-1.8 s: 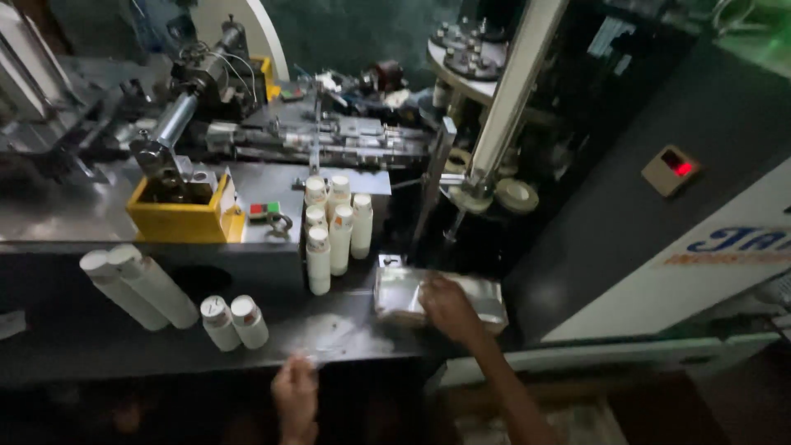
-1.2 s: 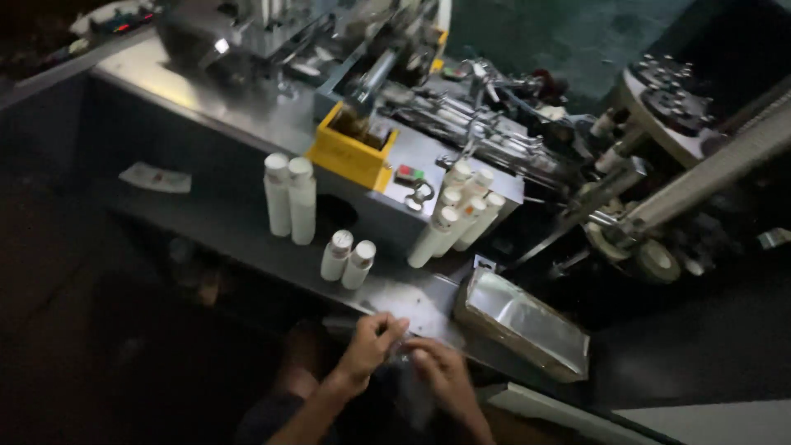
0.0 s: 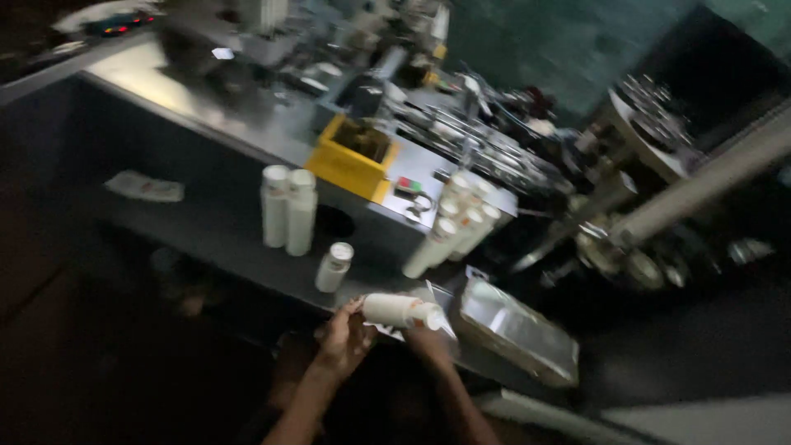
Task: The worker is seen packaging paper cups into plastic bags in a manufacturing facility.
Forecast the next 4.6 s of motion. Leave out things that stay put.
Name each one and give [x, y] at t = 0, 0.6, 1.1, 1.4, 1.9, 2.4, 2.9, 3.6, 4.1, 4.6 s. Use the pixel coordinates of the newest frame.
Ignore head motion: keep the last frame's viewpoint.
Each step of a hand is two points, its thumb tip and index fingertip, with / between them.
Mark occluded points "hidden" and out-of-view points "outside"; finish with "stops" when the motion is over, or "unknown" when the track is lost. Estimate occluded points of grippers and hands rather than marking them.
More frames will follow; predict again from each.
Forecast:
short stack of white paper cups: [400, 311] [485, 424] hidden hidden hidden hidden hidden hidden hidden hidden
cardboard tray of shiny plastic bags: [517, 331] [517, 331] [531, 325] stops
long stack of white paper cups: hidden hidden hidden hidden outside [377, 321] [390, 312] [351, 323] [353, 320] [353, 316]
left hand: [358, 302]/[367, 307] [472, 401]/[471, 385] [491, 350]/[478, 304] [466, 347]/[464, 314] [372, 348]/[376, 334] [310, 250]/[295, 206] [374, 350]/[359, 324] [358, 342]/[338, 318] [361, 341]/[347, 315] [362, 332]/[346, 314]
right hand: [400, 312]/[394, 313] [482, 430]/[484, 405] [545, 360]/[557, 352] [619, 297]/[624, 300] outside [457, 350]/[460, 313] [373, 331]/[381, 310] [349, 291]/[353, 272] [366, 258]/[370, 240] [377, 258]/[386, 244]

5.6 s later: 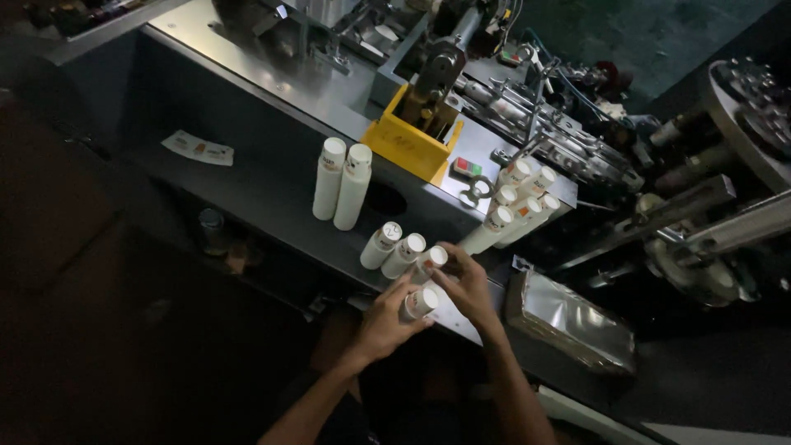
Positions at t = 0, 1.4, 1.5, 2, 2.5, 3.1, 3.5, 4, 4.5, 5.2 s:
long stack of white paper cups: [418, 304] [509, 330] [516, 334] [427, 316] [452, 314] [475, 310] [436, 327] [468, 320] [435, 330] [383, 157]
short stack of white paper cups: hidden hidden hidden [483, 281] [452, 272] [447, 278] stops
left hand: [432, 323]/[423, 288] [481, 329]/[492, 282] [464, 329]/[483, 304] [438, 334]/[425, 308] [462, 339]/[449, 300] [442, 342]/[452, 295] [444, 341]/[445, 308] [464, 342]/[461, 301] [443, 353]/[437, 316] [359, 237]/[332, 213]
right hand: [429, 275]/[440, 243] [529, 355]/[539, 328] [530, 352]/[544, 325] [464, 301]/[467, 287] [458, 280]/[468, 249] [456, 336]/[462, 306] [461, 301]/[474, 282] [472, 330]/[481, 305] [460, 299]/[474, 275] [373, 166]/[388, 138]

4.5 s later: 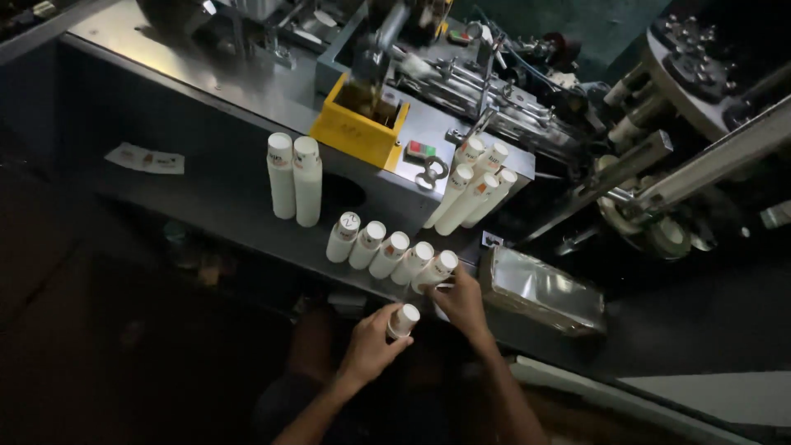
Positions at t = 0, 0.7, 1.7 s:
long stack of white paper cups: [402, 321] [319, 154] [461, 305]
tall stack of white paper cups: [307, 182] [307, 182] [417, 323]
left hand: [411, 343]/[402, 307] [313, 238]/[281, 217] [405, 346]/[394, 323]
right hand: [425, 288]/[437, 262] [309, 164]/[321, 133] [421, 341]/[429, 308]

